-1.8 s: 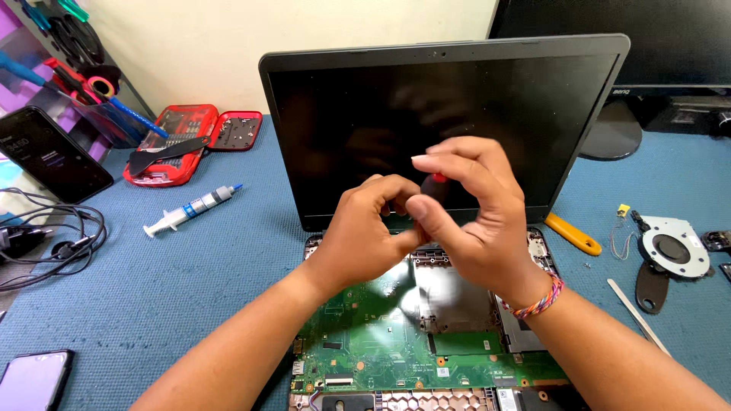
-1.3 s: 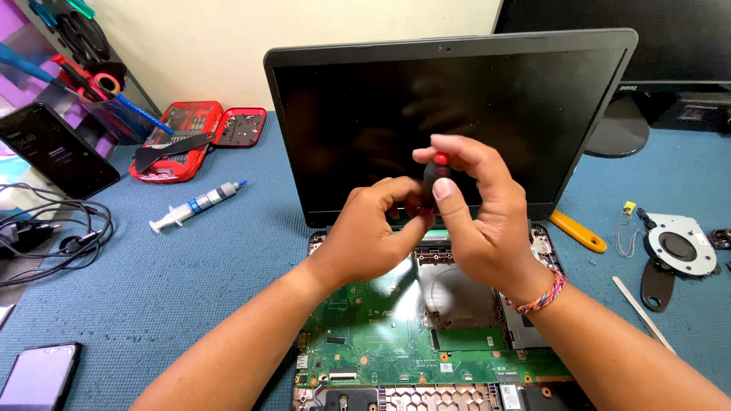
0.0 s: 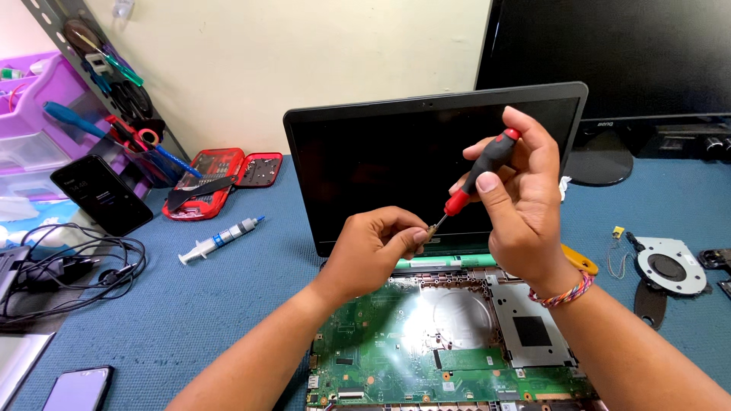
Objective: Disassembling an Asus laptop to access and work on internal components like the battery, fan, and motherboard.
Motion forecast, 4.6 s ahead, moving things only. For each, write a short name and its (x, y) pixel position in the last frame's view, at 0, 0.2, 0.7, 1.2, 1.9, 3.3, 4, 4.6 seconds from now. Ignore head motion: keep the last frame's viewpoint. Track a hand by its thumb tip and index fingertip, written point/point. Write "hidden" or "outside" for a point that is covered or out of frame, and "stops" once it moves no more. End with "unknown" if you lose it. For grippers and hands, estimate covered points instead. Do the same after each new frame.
red and black screwdriver: (466, 192) (465, 190) (447, 208) (448, 233) (467, 285) (680, 228) (574, 263) (486, 292)
silver laptop cooling fan: (668, 266) (668, 266) (668, 266) (668, 266) (668, 266) (652, 265) (647, 231) (465, 314)
small piece of yellow tape: (618, 232) (618, 232) (618, 232) (618, 232) (618, 232) (618, 232) (562, 236) outside
left hand: (425, 232)/(428, 236) (428, 239)/(428, 218) (417, 236)/(421, 224) (380, 236)/(391, 173) (299, 209)/(318, 226) (279, 215)/(307, 199) (294, 217)/(299, 204) (299, 221)/(300, 201)
right hand: (485, 175)/(507, 120) (485, 174)/(509, 115) (463, 203)/(482, 152) (461, 253)/(447, 264) (456, 329)/(464, 306) (612, 265)/(691, 255) (644, 268)/(646, 209) (470, 354)/(453, 286)

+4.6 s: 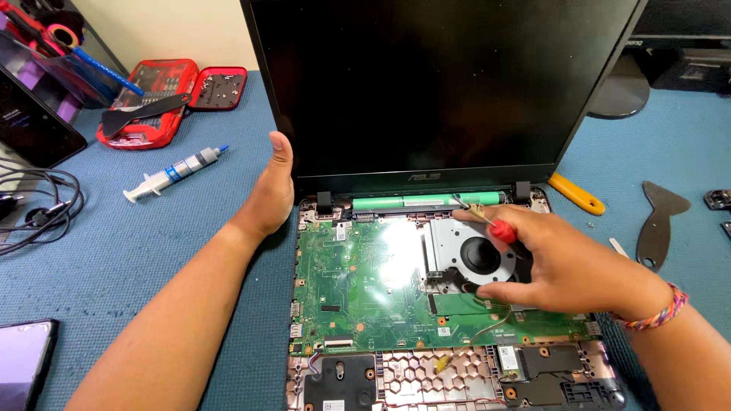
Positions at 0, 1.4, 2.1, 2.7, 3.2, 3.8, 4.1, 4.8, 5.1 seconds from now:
red and black screwdriver: (500, 231) (483, 245) (476, 249) (483, 254) (476, 253) (471, 250) (472, 250) (467, 263) (469, 261)
silver laptop cooling fan: (475, 253) (461, 252) (464, 248) (462, 247) (462, 252) (457, 256) stops
small piece of yellow tape: (443, 362) (435, 331) (433, 315) (423, 306) stops
left hand: (285, 147)/(283, 124) (282, 136)/(292, 125) (286, 137)/(298, 125) (289, 136)/(313, 123) (289, 137)/(322, 128) (289, 137)/(300, 121) (291, 137)/(317, 132) (296, 136)/(286, 174) (300, 136)/(285, 175)
right hand: (479, 293)/(462, 223) (469, 286)/(446, 221) (479, 272)/(482, 254) (473, 281)/(500, 261) (467, 280)/(483, 260) (461, 289)/(435, 219) (462, 292)/(436, 221) (462, 295)/(462, 270) (467, 301)/(442, 221)

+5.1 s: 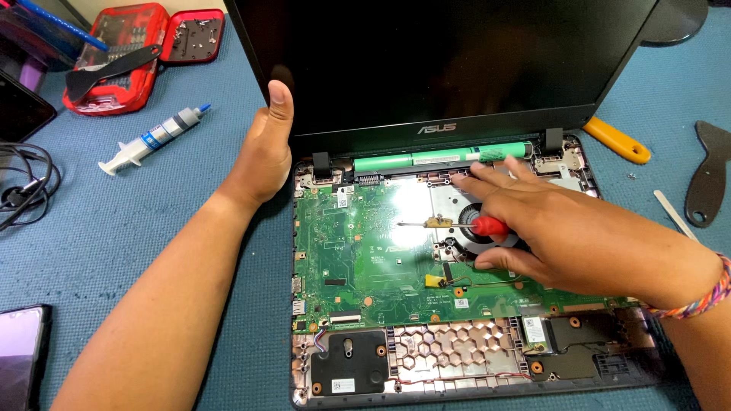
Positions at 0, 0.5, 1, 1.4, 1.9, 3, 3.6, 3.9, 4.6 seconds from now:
red and black screwdriver: (488, 226) (548, 207) (543, 205) (533, 218) (494, 277) (485, 235) (517, 297) (523, 340) (508, 302)
small piece of yellow tape: (433, 281) (434, 282) (434, 282) (434, 282) (434, 285) (436, 248) (448, 248) (461, 249) (468, 222)
left hand: (282, 86)/(271, 135) (271, 90)/(318, 96) (255, 103)/(256, 143) (263, 106)/(278, 138) (269, 97)/(268, 133) (278, 87)/(272, 132) (135, 87)/(186, 86) (452, 217)/(455, 244) (466, 234)/(471, 209)
right hand: (485, 270)/(456, 181) (530, 248)/(525, 211) (514, 236)/(518, 216) (505, 242)/(516, 225) (476, 295)/(510, 287) (461, 258)/(492, 254) (460, 255)/(491, 273) (486, 274)/(512, 280) (491, 249)/(501, 251)

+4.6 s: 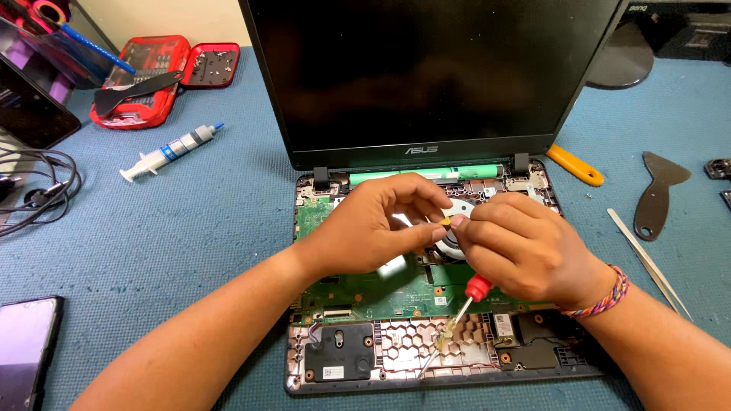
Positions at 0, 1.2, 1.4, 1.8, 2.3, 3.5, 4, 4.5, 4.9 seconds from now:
red and black screwdriver: (477, 289) (463, 246) (462, 231) (449, 231) (439, 226) (465, 213) (466, 220) (472, 227) (464, 246)
small piece of yellow tape: (445, 223) (242, 152) stops
left hand: (444, 232)/(448, 211) (237, 94)/(246, 96) (251, 88)/(269, 110) (268, 100)/(268, 138) (267, 100)/(269, 137) (413, 242)/(416, 231) (431, 250)/(425, 249) (423, 244)/(418, 245) (418, 246)/(411, 227)
right hand: (463, 243)/(472, 247) (438, 259)/(481, 263) (439, 254)/(475, 262) (439, 258)/(467, 259) (439, 255)/(464, 246) (436, 247)/(473, 249) (438, 248)/(478, 251) (437, 245)/(479, 255) (441, 247)/(478, 259)

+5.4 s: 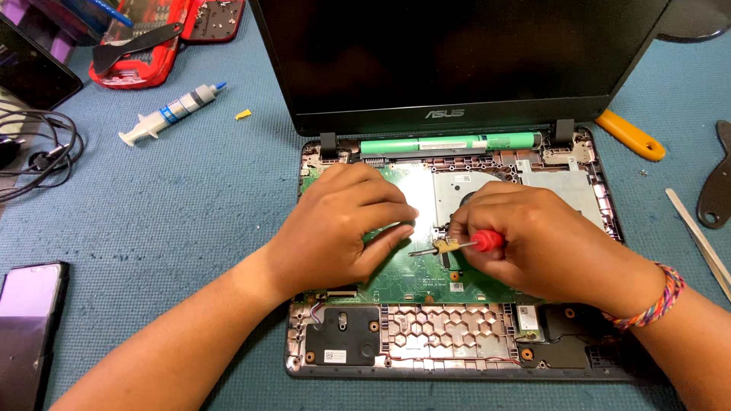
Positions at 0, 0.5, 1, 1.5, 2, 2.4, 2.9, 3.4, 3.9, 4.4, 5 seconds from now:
red and black screwdriver: (485, 241) (488, 241) (490, 240) (483, 254) (513, 219) (521, 202) (523, 199) (515, 206) (501, 220) (505, 205) (508, 231)
left hand: (414, 229)/(414, 217) (413, 231)/(417, 221) (414, 233)/(419, 221) (416, 243)/(431, 230) (417, 253)/(434, 232) (418, 255)/(441, 239) (431, 241)/(444, 241) (417, 221)/(443, 226) (425, 236)/(435, 222) (443, 231)/(436, 228) (431, 218)/(427, 238)
right hand: (460, 248)/(482, 254) (463, 249)/(503, 253) (463, 248)/(503, 254) (463, 244)/(489, 260) (465, 239)/(532, 240) (472, 222)/(536, 227) (470, 222)/(466, 228) (466, 228)/(533, 228) (464, 242)/(520, 240) (458, 234)/(520, 231) (453, 234)/(502, 245)

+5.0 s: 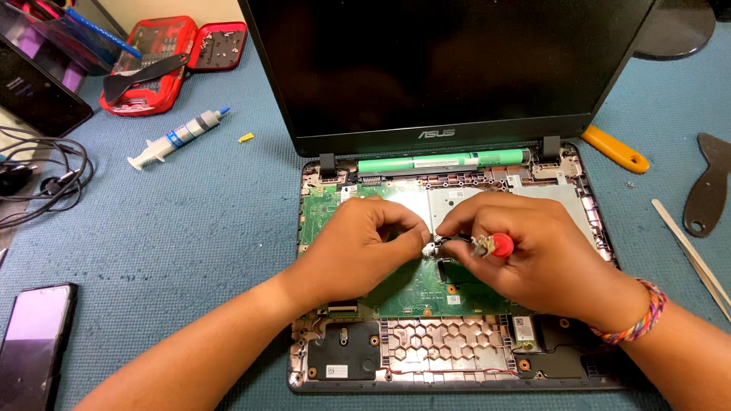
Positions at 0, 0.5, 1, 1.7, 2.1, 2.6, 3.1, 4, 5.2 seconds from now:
red and black screwdriver: (499, 244) (484, 250) (476, 261) (477, 247) (475, 237) (474, 230) (477, 240) (490, 228) (483, 252)
left hand: (427, 233)/(424, 252) (422, 239)/(421, 256) (418, 244)/(417, 259) (406, 244)/(415, 244) (409, 250)/(416, 250) (413, 264)/(433, 254) (411, 264)/(439, 248) (411, 270)/(433, 250) (408, 248)/(435, 251)
right hand: (448, 248)/(494, 257) (457, 261)/(488, 257) (448, 252)/(483, 262) (458, 257)/(460, 256) (454, 246)/(494, 255) (459, 252)/(497, 256) (450, 253)/(491, 256) (461, 251)/(500, 261) (457, 262)/(496, 258)

